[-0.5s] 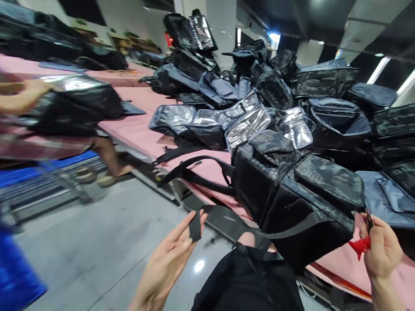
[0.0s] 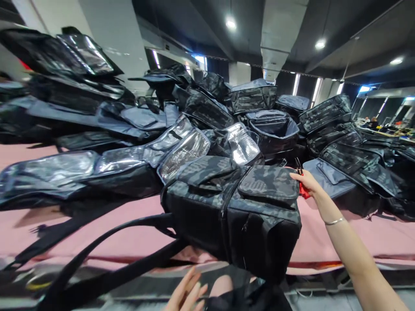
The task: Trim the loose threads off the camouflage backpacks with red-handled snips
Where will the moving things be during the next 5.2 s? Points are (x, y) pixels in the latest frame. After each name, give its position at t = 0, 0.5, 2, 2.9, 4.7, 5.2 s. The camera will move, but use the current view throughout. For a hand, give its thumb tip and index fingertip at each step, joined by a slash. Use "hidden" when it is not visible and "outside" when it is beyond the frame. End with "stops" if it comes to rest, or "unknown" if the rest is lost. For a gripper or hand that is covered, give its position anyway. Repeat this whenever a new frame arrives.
camouflage backpack: (230, 210) (251, 201) (246, 223) (244, 219) (246, 218) (245, 234)
red-handled snips: (302, 181) (333, 256) (277, 298) hidden hidden (305, 213)
right hand: (290, 174)/(292, 174) (308, 239)/(311, 218) (267, 290)/(264, 285) (242, 275)/(243, 273) (225, 286)/(222, 286) (301, 215)/(302, 208)

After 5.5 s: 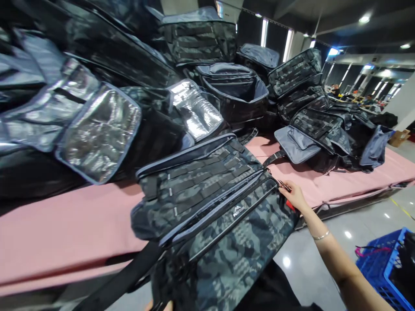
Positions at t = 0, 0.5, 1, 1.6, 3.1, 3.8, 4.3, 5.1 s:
camouflage backpack: (214, 220) (223, 223) (222, 222) (218, 220) (215, 215) (217, 214) (229, 210) (247, 204)
red-handled snips: (287, 194) (292, 203) (290, 198) (252, 200) (280, 176) hidden hidden (293, 241)
right hand: (280, 188)/(279, 187) (286, 198)/(286, 196) (284, 192)/(283, 191) (253, 199)/(245, 200) (272, 170)/(274, 175) (187, 240)/(188, 245) unknown

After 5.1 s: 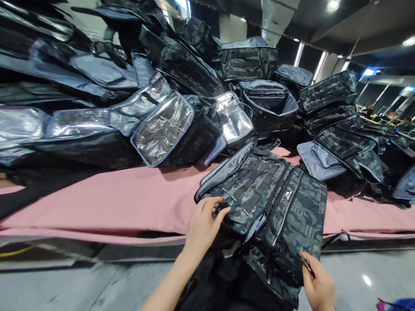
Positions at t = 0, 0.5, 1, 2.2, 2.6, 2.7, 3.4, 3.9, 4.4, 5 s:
camouflage backpack: (266, 212) (264, 213) (264, 216) (255, 215) (252, 218) (253, 219) (252, 218) (252, 218) (252, 219) (247, 230)
red-handled snips: (307, 266) (307, 273) (319, 267) (206, 244) (218, 243) (209, 241) (218, 245) (220, 246) (206, 257) (215, 252)
left hand: (228, 208)/(222, 202) (207, 204)/(206, 213) (190, 244)/(189, 246) (184, 266)/(188, 259) (178, 265)/(185, 259) (181, 264)/(187, 259) (175, 268)/(181, 260) (177, 268)/(184, 262) (177, 267)/(183, 265) (181, 271)/(187, 270)
right hand: (304, 267)/(299, 257) (305, 271)/(300, 261) (311, 254)/(308, 251) (201, 246)/(195, 250) (197, 243)/(201, 249) (193, 247)/(195, 247) (210, 250)/(208, 247) (210, 247)/(206, 247) (202, 260)/(201, 259) (201, 255)/(204, 247)

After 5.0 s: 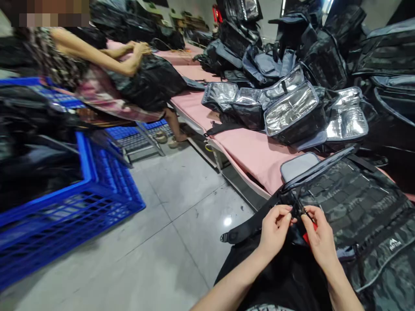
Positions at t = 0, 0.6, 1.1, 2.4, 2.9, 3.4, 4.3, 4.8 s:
camouflage backpack: (350, 229) (355, 222) (352, 219) stops
red-handled snips: (309, 221) (309, 216) (328, 224) (333, 242) (325, 237) (322, 234) (321, 230) (322, 235)
left hand: (291, 215)/(291, 217) (298, 216)/(294, 215) (292, 207)/(288, 202) (306, 206)/(304, 201) (307, 212)/(302, 214) stops
right hand: (301, 215)/(301, 211) (300, 205)/(304, 218) (324, 211)/(317, 218) (325, 231)/(323, 234) (318, 232)/(320, 227) (316, 228)/(317, 225) (317, 225)/(319, 222) (316, 229)/(317, 226)

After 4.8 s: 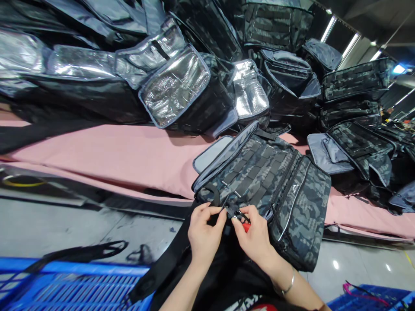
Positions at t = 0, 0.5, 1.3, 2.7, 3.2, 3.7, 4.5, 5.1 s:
camouflage backpack: (266, 192) (265, 192) (260, 199) (268, 185) (267, 208) (270, 226) (275, 235) (273, 227)
red-handled snips: (243, 222) (240, 219) (252, 226) hidden (316, 248) (263, 210) (250, 246) (263, 202)
left hand: (223, 210)/(221, 212) (223, 210)/(221, 213) (218, 205)/(228, 205) (264, 144)/(264, 144) (228, 154)/(221, 156) (228, 195)/(229, 192) (232, 196)/(229, 194) (231, 196)/(235, 188)
right hand: (236, 220)/(238, 216) (235, 217)/(237, 213) (245, 222)/(253, 214) unknown

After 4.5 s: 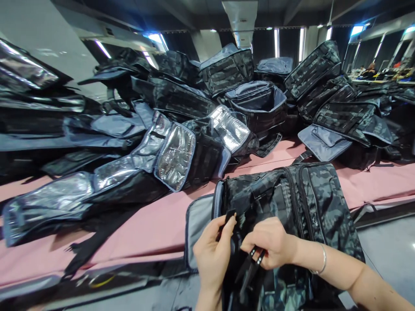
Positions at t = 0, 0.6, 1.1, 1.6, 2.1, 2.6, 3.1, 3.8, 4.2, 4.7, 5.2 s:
camouflage backpack: (279, 238) (279, 231) (279, 231) (282, 232) (281, 234) (282, 234) (277, 229) (278, 228) (277, 227) (271, 219) (275, 219)
red-handled snips: (257, 255) (261, 215) (262, 210) (272, 210) (260, 212) (263, 212) (265, 183) (266, 197) (265, 206) (282, 204) (345, 228)
left hand: (233, 221)/(233, 220) (233, 221)/(235, 214) (237, 219)/(242, 208) (242, 217)/(244, 209) (236, 217)/(239, 218) (240, 219)/(242, 220) (240, 216)/(241, 214) (249, 210)/(250, 206) (252, 216)/(250, 212) (226, 224)/(222, 213) (213, 260)/(213, 252)
right hand: (251, 245)/(244, 251) (254, 219)/(251, 215) (265, 214)/(261, 210) (268, 211)/(265, 210) (255, 215)/(251, 210) (256, 214)/(253, 212) (261, 184)/(260, 182) (263, 197)/(261, 202) (268, 206)/(261, 210) (281, 206)/(272, 199) (335, 217)/(335, 214)

